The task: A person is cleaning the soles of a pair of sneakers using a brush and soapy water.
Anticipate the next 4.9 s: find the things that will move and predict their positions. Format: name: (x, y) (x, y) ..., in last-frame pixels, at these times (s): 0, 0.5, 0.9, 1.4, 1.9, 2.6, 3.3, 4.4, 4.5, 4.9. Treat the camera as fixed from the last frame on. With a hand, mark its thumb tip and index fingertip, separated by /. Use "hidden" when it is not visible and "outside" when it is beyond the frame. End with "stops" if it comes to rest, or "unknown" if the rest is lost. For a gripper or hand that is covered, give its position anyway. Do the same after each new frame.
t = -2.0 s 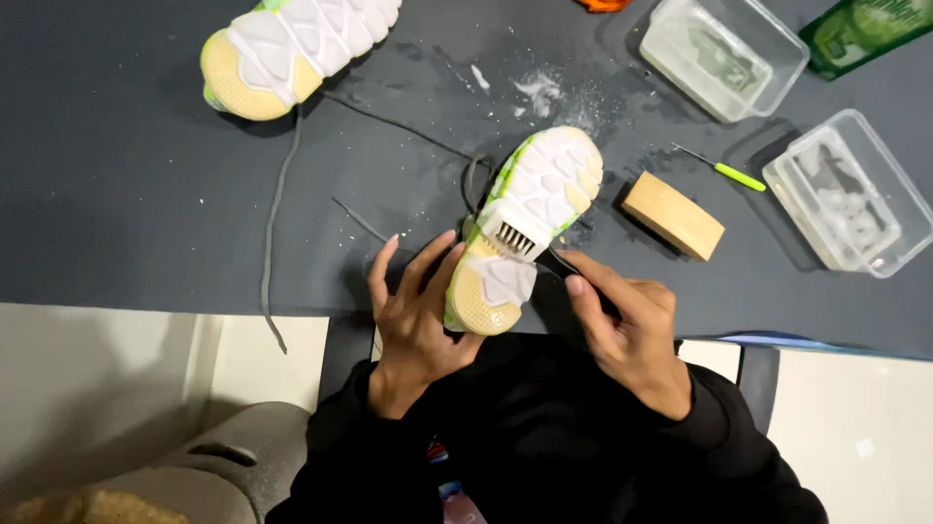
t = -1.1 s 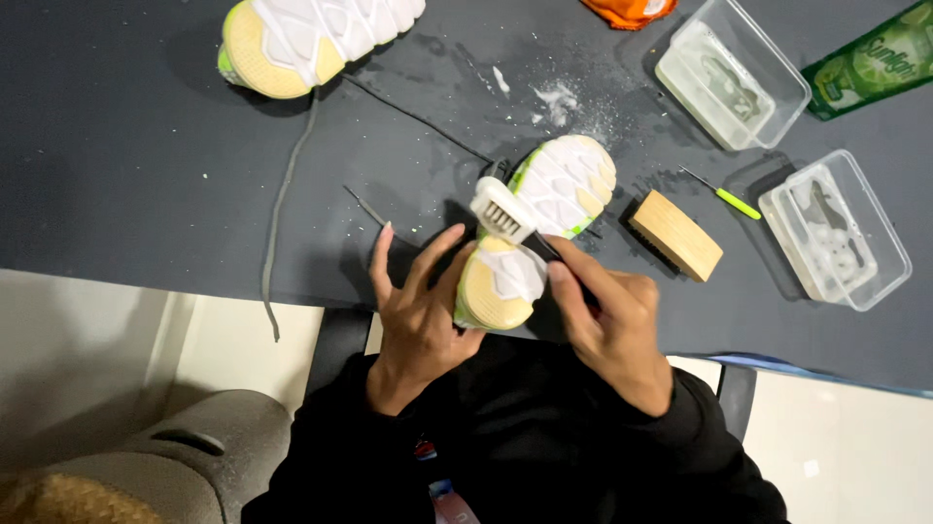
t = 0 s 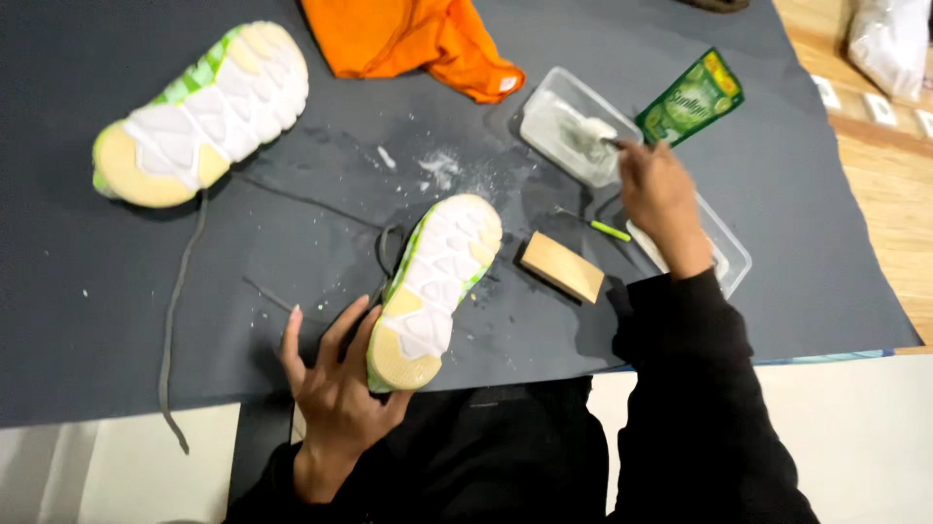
white-headed brush with black handle: (612, 141) (630, 136) (610, 174) (615, 193) (448, 285) (428, 294) (433, 290) (427, 295) (430, 295) (438, 285)
right hand: (623, 158)/(615, 143) (637, 176)/(642, 144) (610, 212)/(619, 179) (629, 230)/(620, 206) (479, 311)/(461, 282) (455, 319)/(437, 297) (460, 313)/(443, 290) (442, 314)/(428, 298) (461, 320)/(443, 296) (467, 306)/(449, 281)

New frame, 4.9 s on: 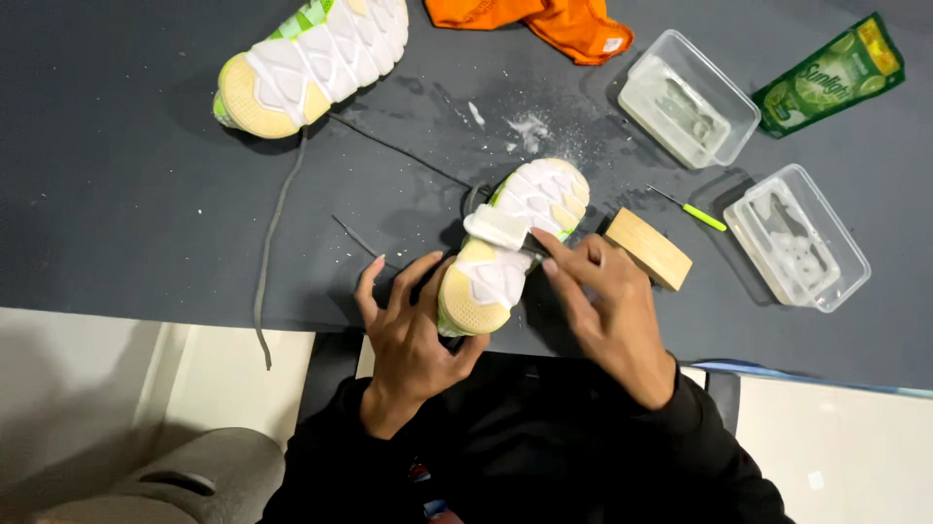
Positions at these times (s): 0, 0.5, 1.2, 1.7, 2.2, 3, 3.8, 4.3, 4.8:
white-headed brush with black handle: (523, 242) (544, 252) (507, 269) (517, 244) (522, 236) (532, 237) (502, 278) (601, 219) (747, 233)
right hand: (551, 267)/(535, 239) (570, 271)/(564, 272) (522, 269)/(549, 307) (528, 254)/(543, 280) (539, 234)/(556, 270) (545, 236)/(556, 265) (512, 272)/(530, 297) (619, 220)/(615, 247) (739, 250)/(744, 262)

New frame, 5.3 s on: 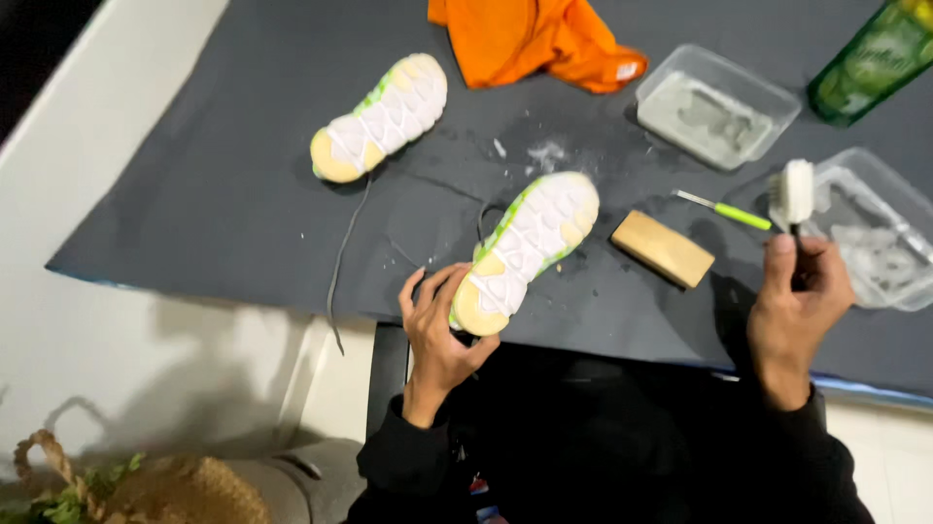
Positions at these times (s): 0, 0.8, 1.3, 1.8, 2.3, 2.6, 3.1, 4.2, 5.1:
white-headed brush with black handle: (795, 220) (806, 221) outside (928, 243) (749, 100) (737, 110) stops
green sneaker with white and yellow sole: (525, 250) (523, 251) (524, 238) (528, 231) stops
left hand: (498, 323)/(470, 272) (496, 323)/(467, 275) (490, 296)/(463, 251) (499, 283)/(471, 243) (498, 281)/(467, 236) stops
right hand: (787, 237)/(779, 257) (802, 242)/(786, 246) (908, 291)/outside outside (755, 111)/(762, 112) (746, 121)/(754, 136) (741, 122)/(740, 136) (760, 118)/(747, 121) (751, 114)/(739, 114)

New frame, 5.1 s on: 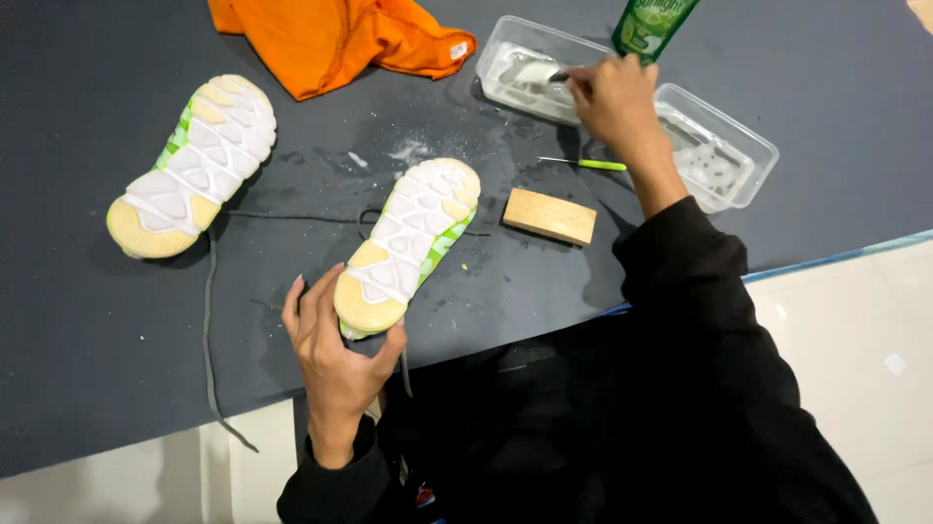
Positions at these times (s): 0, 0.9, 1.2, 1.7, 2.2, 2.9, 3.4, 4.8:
right hand: (574, 74)/(563, 75) (580, 80)/(567, 84) (566, 78)/(555, 84) (591, 76)/(568, 79) (600, 90)/(587, 99) (563, 86)/(555, 81) (581, 79)/(559, 85) (560, 82)/(554, 82)

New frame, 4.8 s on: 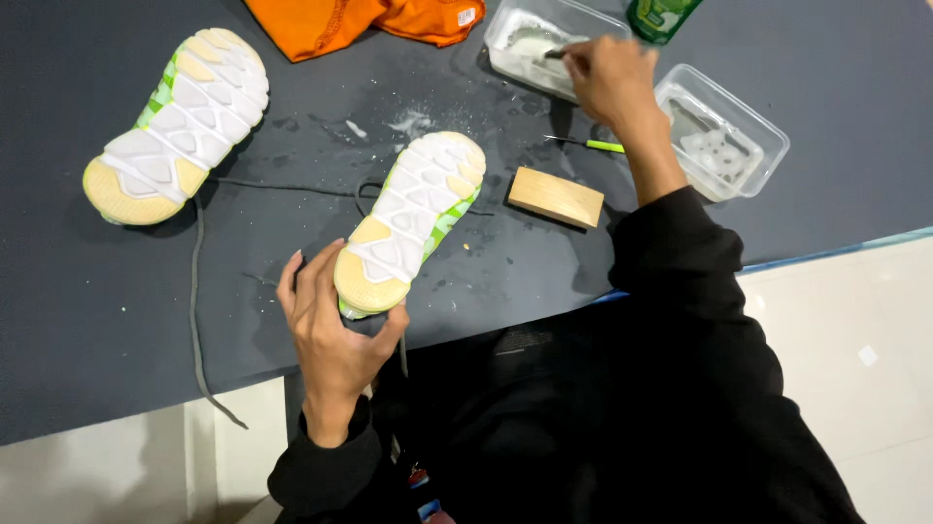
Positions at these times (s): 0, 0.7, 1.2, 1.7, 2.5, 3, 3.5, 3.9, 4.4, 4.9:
white-headed brush with black handle: (551, 54) (555, 50) (574, 36) (554, 52) (539, 37) (547, 35) (547, 36) (538, 49) (536, 39) (570, 60)
green sneaker with white and yellow sole: (411, 221) (410, 223) (411, 220) (410, 220) (407, 219) (406, 221) (412, 205) stops
left hand: (398, 296)/(349, 254) (400, 296)/(346, 254) (399, 294)/(347, 251) (399, 294)/(345, 252) (396, 294)/(344, 252) (402, 288)/(344, 251) (400, 266)/(349, 231) (397, 265)/(342, 226) (402, 275)/(346, 234) (405, 274)/(348, 233)
right hand: (571, 56)/(565, 56) (577, 58)/(571, 80) (611, 63)/(592, 66) (603, 70)/(590, 82) (561, 44)/(555, 40) (561, 45)/(561, 43) (563, 50)/(561, 35) (548, 56)/(551, 60) (548, 51)/(550, 49) (580, 104)/(587, 61)

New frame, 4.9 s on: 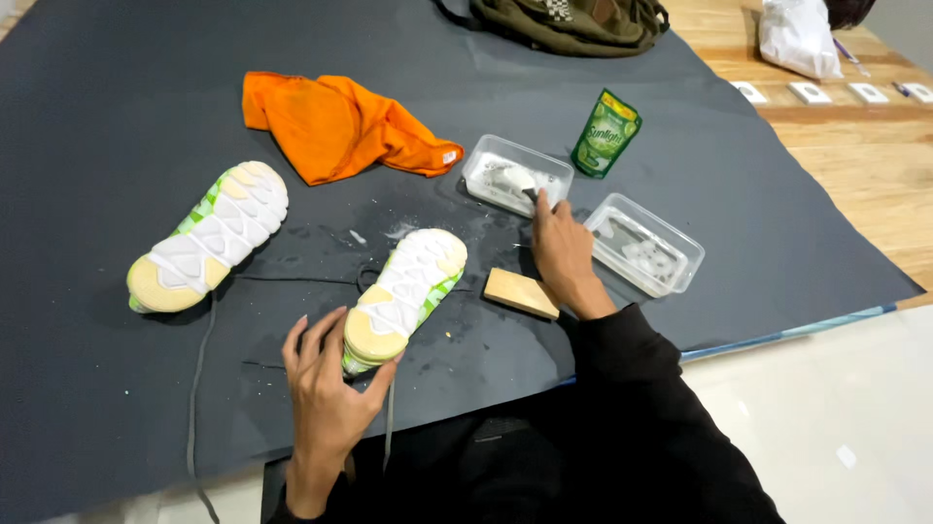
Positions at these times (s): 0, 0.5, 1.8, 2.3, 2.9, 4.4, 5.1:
white-headed brush with black handle: (529, 191) (539, 182) (433, 294) (432, 292) (415, 334) (412, 307) (432, 286)
right hand: (539, 222)/(542, 191) (545, 205)/(551, 187) (465, 314)/(445, 291) (457, 313)/(443, 292) (450, 349)/(429, 327) (442, 322)/(423, 304) (459, 305)/(441, 284)

